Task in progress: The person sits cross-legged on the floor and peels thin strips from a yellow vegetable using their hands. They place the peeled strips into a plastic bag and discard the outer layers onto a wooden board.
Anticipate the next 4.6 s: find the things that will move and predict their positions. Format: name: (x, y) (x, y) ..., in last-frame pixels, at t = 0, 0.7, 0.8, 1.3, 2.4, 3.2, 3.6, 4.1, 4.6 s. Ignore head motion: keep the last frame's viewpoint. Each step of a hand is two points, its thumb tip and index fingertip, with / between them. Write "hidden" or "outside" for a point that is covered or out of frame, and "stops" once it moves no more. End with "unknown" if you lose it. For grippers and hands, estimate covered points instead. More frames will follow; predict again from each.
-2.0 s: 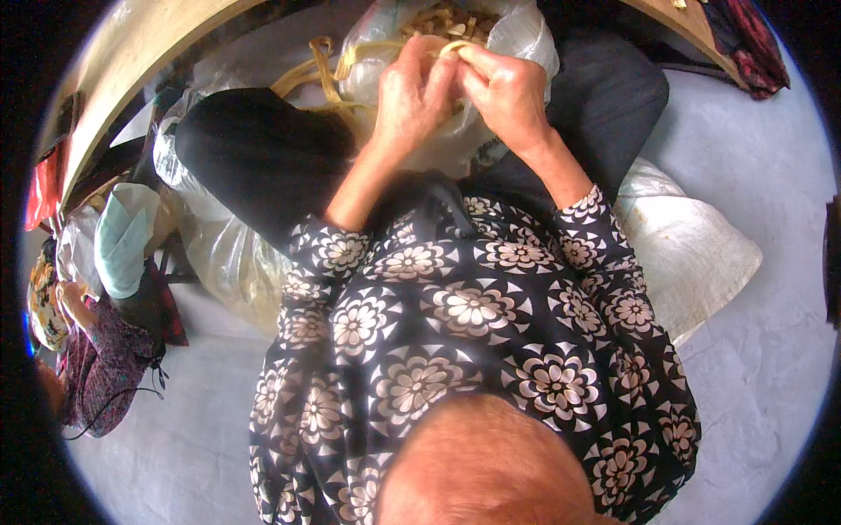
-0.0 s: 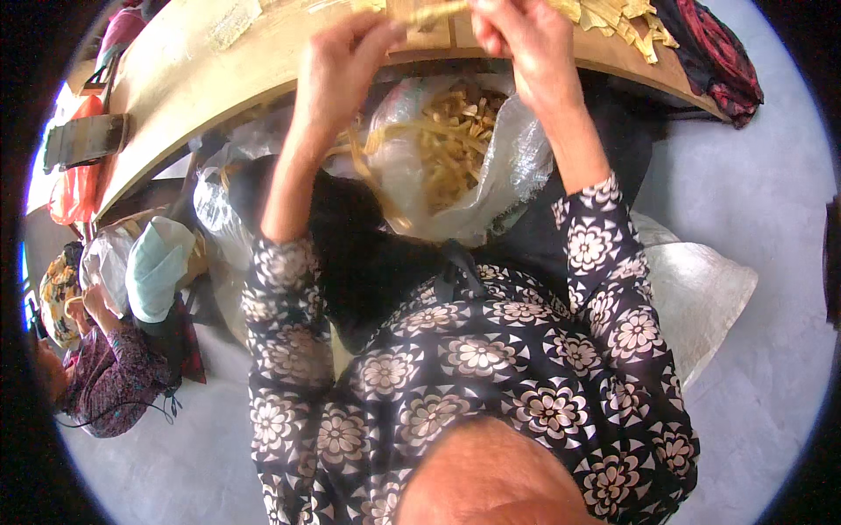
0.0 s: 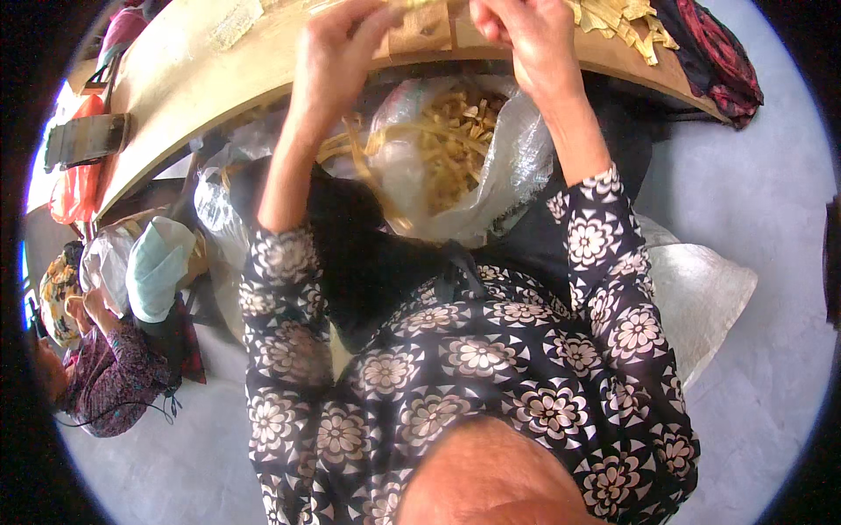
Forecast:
long yellow strip: (418, 4) (461, 119) (468, 133) (485, 145) (480, 167) (467, 140) (471, 156) (469, 162) (467, 165)
left hand: (394, 18)/(396, 22) (455, 131)/(457, 128) (461, 144)/(464, 136) (466, 155)/(469, 143) (485, 170)/(505, 178) (464, 147)/(462, 157) (453, 169)/(464, 178) (451, 176)/(464, 191) (449, 175)/(459, 185)
right hand: outside/(472, 1) (476, 121)/(474, 111) (478, 124)/(472, 117) (486, 107)/(482, 119) (480, 175)/(481, 162) (470, 156)/(469, 147) (488, 129)/(489, 125) (496, 141)/(481, 144) (484, 162)/(474, 158)

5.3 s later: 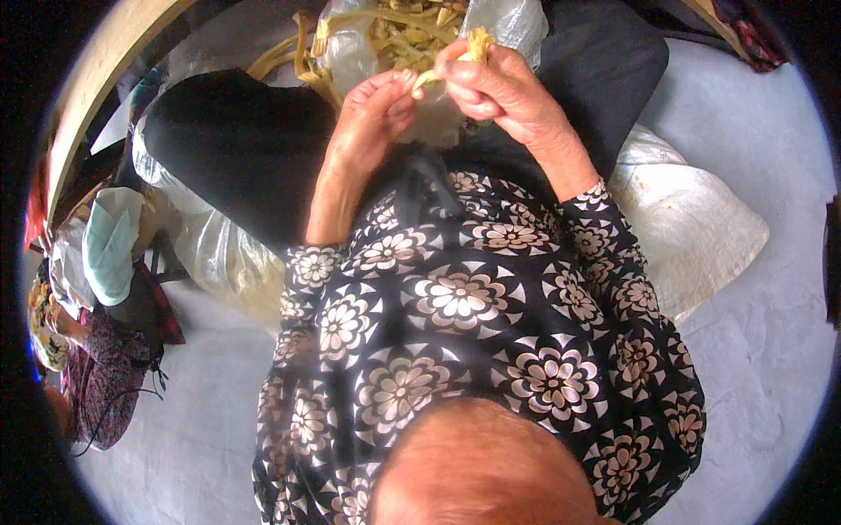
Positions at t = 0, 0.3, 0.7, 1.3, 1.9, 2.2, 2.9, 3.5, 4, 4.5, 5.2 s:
long yellow strip: (434, 75) (467, 94) hidden outside (471, 17) (491, 77) (447, 42) (446, 25) (452, 39) (458, 48) outside
left hand: (405, 78)/(417, 86) (428, 99)/(438, 100) outside outside (447, 32)/(450, 11) (469, 76)/(470, 58) (447, 40)/(467, 49) (446, 37)/(440, 41) (432, 53)/(448, 68) (434, 63)/(444, 87) outside
right hand: (455, 70)/(442, 72) (514, 77)/(497, 82) unknown

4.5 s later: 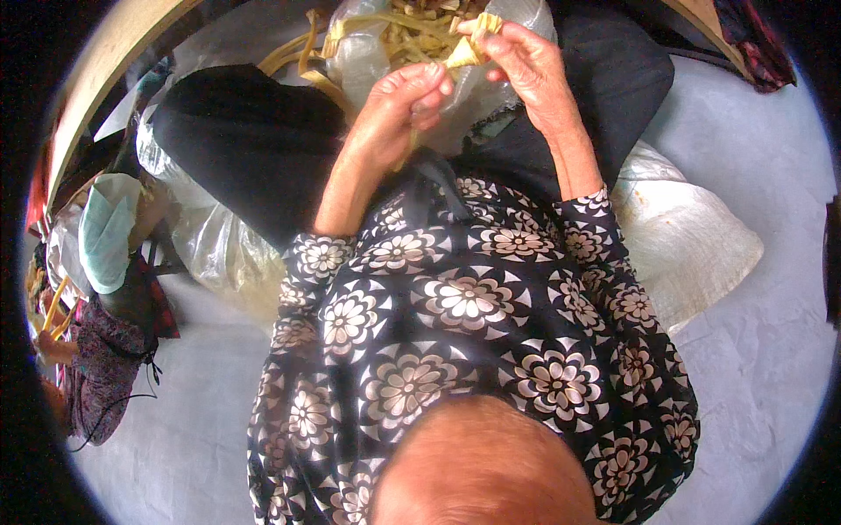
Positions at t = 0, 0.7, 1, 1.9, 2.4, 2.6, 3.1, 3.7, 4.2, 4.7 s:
long yellow strip: (464, 52) outside outside (440, 13) (475, 47) (471, 66) (472, 47) (458, 51) (460, 55) (456, 59)
left hand: (439, 66)/(447, 90) outside unknown
right hand: (479, 41)/(466, 33) outside unknown

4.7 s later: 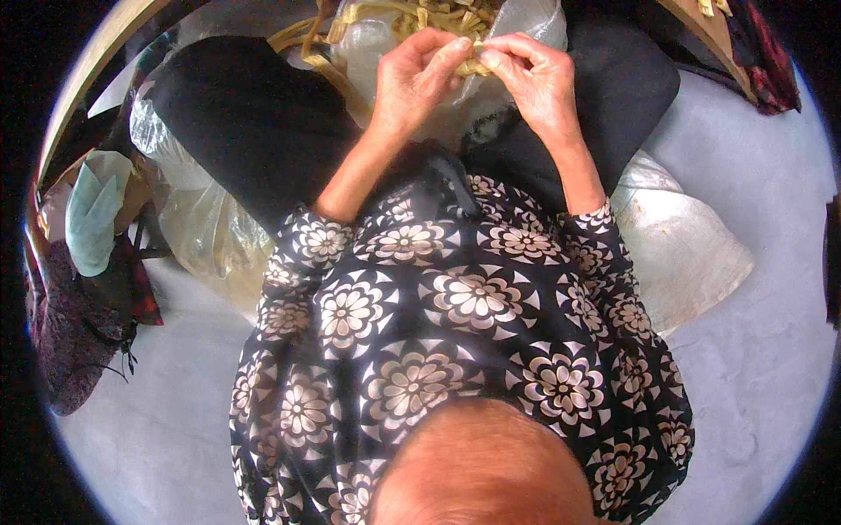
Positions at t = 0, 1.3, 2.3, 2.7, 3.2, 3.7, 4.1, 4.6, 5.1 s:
long yellow strip: (474, 59) (470, 73) hidden hidden outside outside outside (487, 13) (511, 52)
left hand: (462, 46)/(467, 45) (440, 69)/(453, 88) unknown
right hand: (484, 51)/(484, 47) (502, 57)/(491, 64) unknown

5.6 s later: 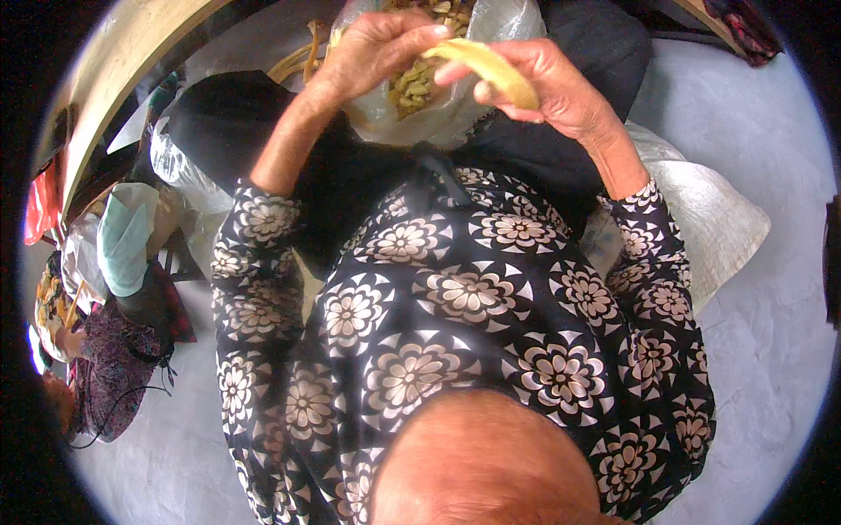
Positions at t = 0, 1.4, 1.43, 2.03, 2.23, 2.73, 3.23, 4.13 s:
long yellow strip: (484, 63) (428, 33) (430, 36) (456, 34) (456, 42) (457, 64) (447, 87) (425, 70)
left hand: (441, 39)/(442, 49) (429, 35)/(434, 47) (424, 35)/(434, 47) (442, 45)/(460, 59) (437, 57)/(450, 76) (435, 65)/(441, 90) (437, 63)/(464, 79) (448, 78)/(457, 78)
right hand: (482, 96)/(452, 84) (438, 45)/(442, 44) (439, 45)/(442, 45) (468, 11)/(469, 29) (471, 17)/(468, 28) (465, 49)/(460, 49) (469, 31)/(474, 40) (421, 64)/(415, 52)

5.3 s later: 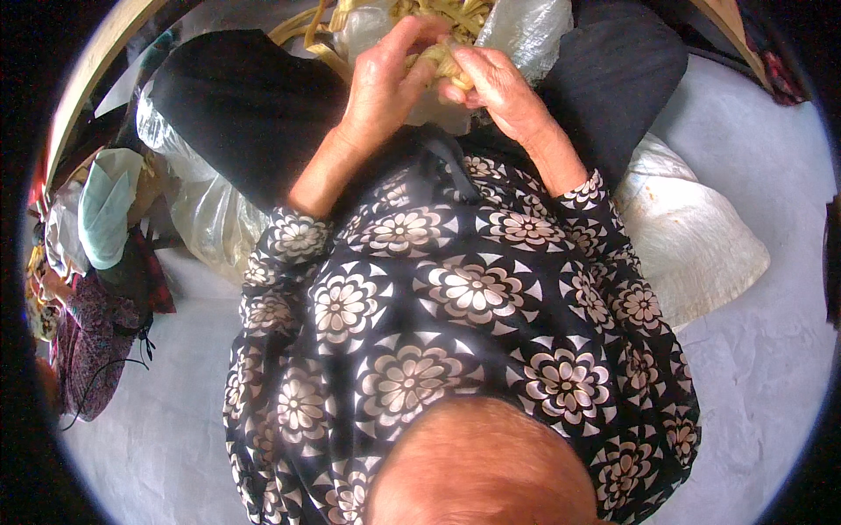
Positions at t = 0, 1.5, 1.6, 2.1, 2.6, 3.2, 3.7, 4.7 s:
long yellow strip: (444, 63) (443, 53) (438, 51) (437, 61) (429, 55) (429, 56) (442, 46) (429, 55)
left hand: (430, 56)/(442, 32) (440, 59)/(433, 42) (428, 61)/(423, 46) (421, 60)/(419, 54) (413, 56)/(416, 54) (417, 62)/(419, 63) (428, 59)/(428, 49) (418, 57)/(419, 52)
right hand: (456, 49)/(440, 72) (452, 58)/(450, 44) (455, 58)/(444, 49) (462, 62)/(436, 55) (442, 64)/(429, 53) (439, 68)/(435, 50) (454, 53)/(453, 40) (450, 49)/(434, 45)

